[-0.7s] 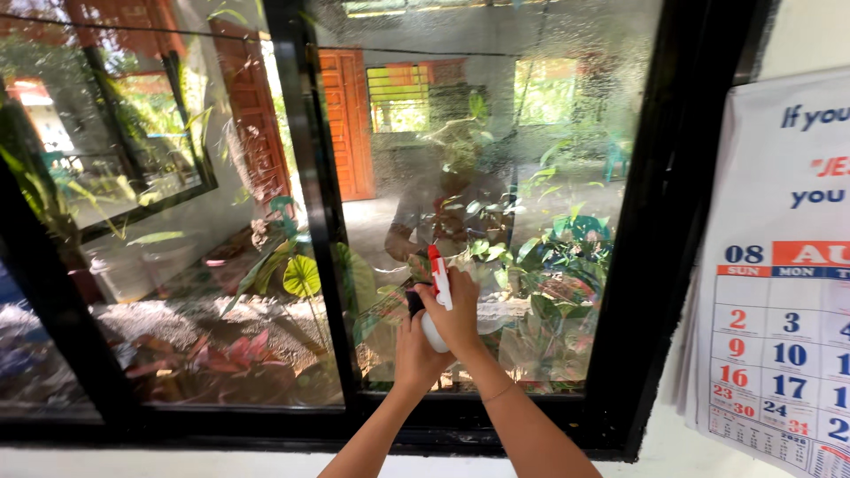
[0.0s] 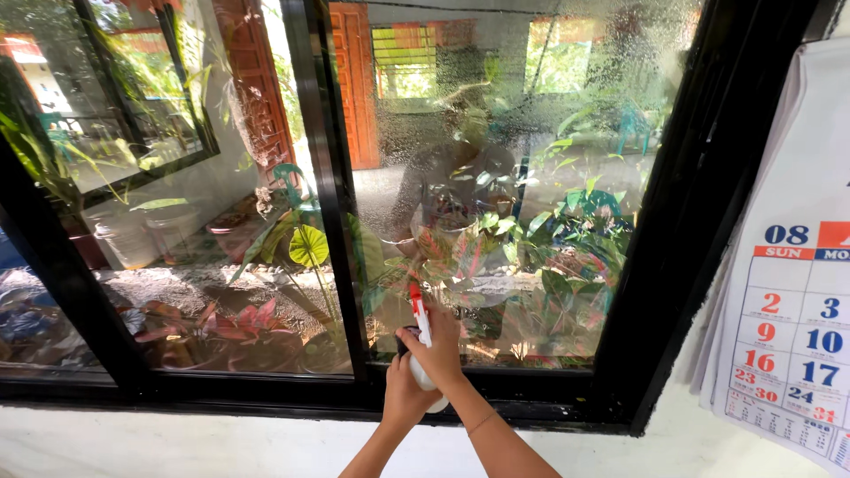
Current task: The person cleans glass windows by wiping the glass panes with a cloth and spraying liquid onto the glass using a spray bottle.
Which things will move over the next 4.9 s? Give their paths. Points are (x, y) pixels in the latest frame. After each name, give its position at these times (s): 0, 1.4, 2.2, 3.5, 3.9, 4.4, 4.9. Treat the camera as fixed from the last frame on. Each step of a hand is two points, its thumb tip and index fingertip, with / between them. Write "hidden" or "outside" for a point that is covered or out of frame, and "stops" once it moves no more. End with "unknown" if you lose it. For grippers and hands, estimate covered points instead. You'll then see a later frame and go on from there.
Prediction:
white spray bottle with red nozzle: (425, 361) (600, 392) (516, 459) outside outside (562, 477) outside
dark cloth with pink edging: (402, 345) (522, 361) (448, 421) (377, 476) outside (479, 468) (516, 468)
left hand: (449, 390)/(418, 350) (542, 385)/(523, 356) (461, 446)/(449, 416) outside/(379, 472) outside/(393, 477) outside/(480, 463) outside/(517, 462)
right hand: (401, 333)/(421, 312) (593, 344)/(612, 346) (494, 417)/(511, 414) (407, 437)/(420, 438) (436, 438)/(445, 437) (551, 446)/(563, 443) (607, 455)/(619, 453)

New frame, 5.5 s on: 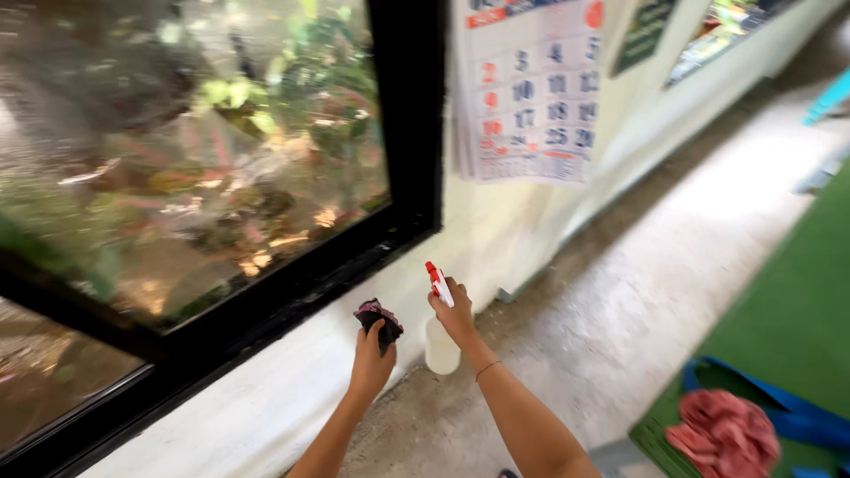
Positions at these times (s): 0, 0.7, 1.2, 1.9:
white spray bottle with red nozzle: (441, 327) (678, 436) outside (749, 455)
dark cloth with pink edging: (381, 323) (594, 379) (700, 444) (572, 340)
left hand: (392, 344)/(382, 320) (589, 399)/(597, 376) (690, 456)/(705, 441) (559, 333)/(569, 321)
right hand: (433, 297)/(437, 290) (682, 405)/(704, 400) (746, 464)/(770, 463) (628, 348)/(597, 334)

